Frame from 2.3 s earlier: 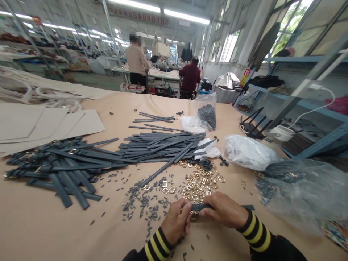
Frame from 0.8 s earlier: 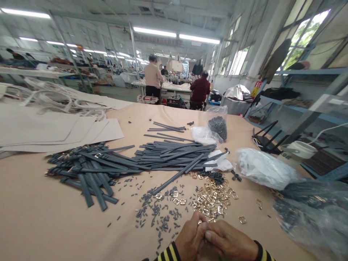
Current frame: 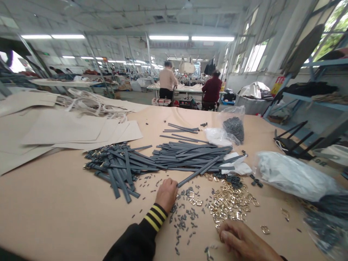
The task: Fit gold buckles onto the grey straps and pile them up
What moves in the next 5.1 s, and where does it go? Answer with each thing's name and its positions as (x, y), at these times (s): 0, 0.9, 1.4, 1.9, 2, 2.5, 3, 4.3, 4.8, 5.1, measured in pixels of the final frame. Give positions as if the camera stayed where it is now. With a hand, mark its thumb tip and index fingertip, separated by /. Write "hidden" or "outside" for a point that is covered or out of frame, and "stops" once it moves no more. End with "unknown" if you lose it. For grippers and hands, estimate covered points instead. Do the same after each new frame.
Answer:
grey strap: (198, 172) (260, 246) (258, 254) (265, 256) (259, 248) (261, 246) (253, 237) (265, 259) (262, 258) (257, 252)
left hand: (177, 189)/(179, 187) (219, 215)/(218, 226) (218, 214)/(217, 225) (220, 216)/(218, 224) (218, 213)/(216, 221) (219, 212)/(215, 220) (219, 212)/(214, 218) (221, 218)/(217, 216) (219, 224)/(219, 220) (210, 215)/(209, 214)
right hand: (221, 233)/(223, 242) (232, 229)/(231, 235) (226, 234)/(228, 236) (226, 228)/(226, 230) (227, 229)/(226, 225) (228, 230)/(224, 224) (222, 226)/(221, 221) (226, 229)/(224, 231) (221, 228)/(216, 225) (218, 225)/(213, 223)

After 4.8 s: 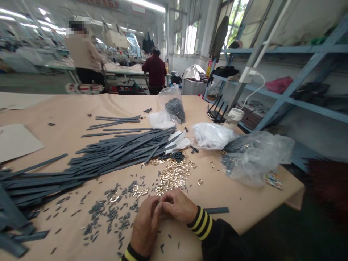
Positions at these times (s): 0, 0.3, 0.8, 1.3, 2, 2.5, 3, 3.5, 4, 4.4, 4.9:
grey strap: (193, 210) (190, 208) (188, 210) (193, 202) (193, 199) (196, 198) (195, 199) (193, 199) (188, 204) (205, 211) (198, 216)
handful of dark keeper loops: (177, 156) (177, 156) (177, 156) (177, 156) (177, 156) (172, 158) (146, 179) stops
small dark keeper loop: hidden hidden hidden hidden hidden hidden hidden hidden (154, 193) (164, 206) (160, 209)
left hand: (161, 205)/(163, 201) (152, 203)/(154, 201) (155, 205)/(151, 204) (153, 173)/(155, 175) (165, 166)/(168, 166) (177, 165)/(178, 163) (128, 184)/(131, 180) (153, 186)/(157, 190) (153, 194)/(152, 198) (165, 208)/(161, 207) (164, 206)/(166, 214)
right hand: (164, 207)/(160, 208) (161, 207)/(157, 207) (163, 208)/(159, 209) (172, 193)/(174, 200) (172, 189)/(174, 195) (182, 182)/(179, 189) (179, 186)/(176, 193) (176, 188)/(175, 194) (166, 195)/(171, 205) (168, 206)/(174, 215) (164, 209)/(164, 214)

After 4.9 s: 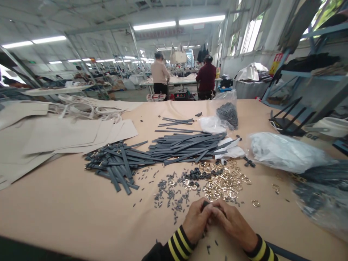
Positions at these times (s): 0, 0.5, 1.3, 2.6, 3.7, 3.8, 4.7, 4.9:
grey strap: (253, 236) (245, 216) (236, 223) (238, 224) (254, 240) (254, 239) (247, 239) (247, 239)
gold buckle: hidden hidden (207, 206) (211, 207) (215, 217) stops
left hand: (213, 205)/(213, 214) (208, 204)/(209, 202) (210, 199)/(207, 206) (211, 205)/(211, 206) (214, 211)/(213, 213) (215, 209)/(213, 211) (212, 216)/(216, 220) (210, 210)/(213, 219)
right hand: (213, 208)/(211, 212) (224, 200)/(223, 205) (213, 206)/(214, 212) (212, 208)/(213, 210) (221, 219)/(216, 223) (220, 218)/(217, 222) (215, 219)/(215, 221) (215, 216)/(216, 219)

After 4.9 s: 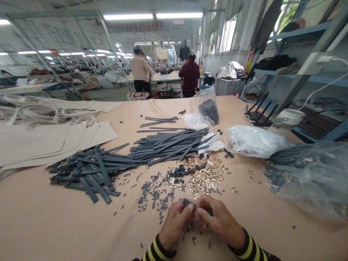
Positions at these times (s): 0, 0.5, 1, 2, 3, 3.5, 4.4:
grey strap: (226, 225) (225, 224) (224, 221) (231, 221) (217, 201) (215, 198) (212, 193)
gold buckle: (196, 209) (196, 208) (197, 210) (190, 210) (185, 202) (183, 198) (183, 198)
small dark keeper loop: hidden hidden hidden hidden (180, 178) (190, 180) (196, 201)
left hand: (193, 205)/(196, 212) (192, 204)/(196, 213) (195, 206)/(195, 208) (194, 212)/(190, 213) (190, 200)/(188, 205) (189, 199)/(188, 205) (188, 198)/(188, 204)
right hand: (198, 210)/(198, 213) (200, 209)/(199, 213) (197, 210)/(199, 207) (201, 210)/(198, 217) (182, 181)/(182, 181) (192, 183)/(193, 186) (196, 199)/(200, 205)

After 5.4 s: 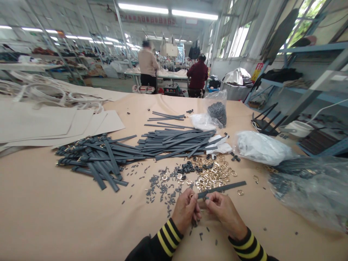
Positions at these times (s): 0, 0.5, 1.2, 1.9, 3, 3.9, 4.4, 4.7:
grey strap: (220, 189) (219, 186) (217, 182) (218, 182) (217, 183) (222, 191) (222, 188) (222, 187)
left hand: (199, 195)/(197, 201) (201, 198)/(202, 202) (203, 205)/(205, 206) (202, 205)/(205, 207) (200, 197)/(199, 197) (201, 201)/(203, 200) (206, 209)/(208, 208) (203, 198)/(204, 203)
right hand: (204, 200)/(210, 205) (206, 201)/(208, 206) (204, 202)/(207, 211) (205, 204)/(206, 214) (206, 198)/(209, 203) (207, 201)/(204, 201) (203, 203)/(205, 203) (213, 192)/(208, 189)

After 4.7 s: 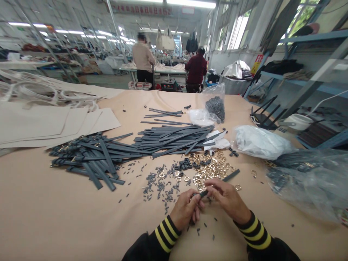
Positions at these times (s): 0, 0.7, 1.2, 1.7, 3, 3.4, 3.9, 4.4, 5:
grey strap: (219, 183) (237, 205) (235, 212) (233, 213) (114, 140) (124, 135) stops
grey strap: (195, 144) (195, 144) (195, 144) (195, 144) (195, 144) (196, 142) (218, 155) (233, 189) (235, 200)
small dark keeper loop: (203, 200) (210, 200) (215, 209) (209, 206) hidden hidden hidden hidden hidden
left hand: (200, 195)/(202, 200) (203, 199)/(204, 206) (205, 207)/(207, 211) (204, 207)/(205, 207) (102, 138)/(100, 137) (186, 155)/(186, 154) (200, 167)/(201, 169) (198, 185)/(196, 190) (196, 182)/(196, 190)
right hand: (210, 188)/(205, 186) (216, 206)/(216, 205) (221, 210)/(225, 221) (216, 209)/(215, 214) (214, 193)/(216, 200) (210, 188)/(212, 196) (223, 178)/(219, 174) (229, 191)/(224, 186) (210, 194)/(206, 192)

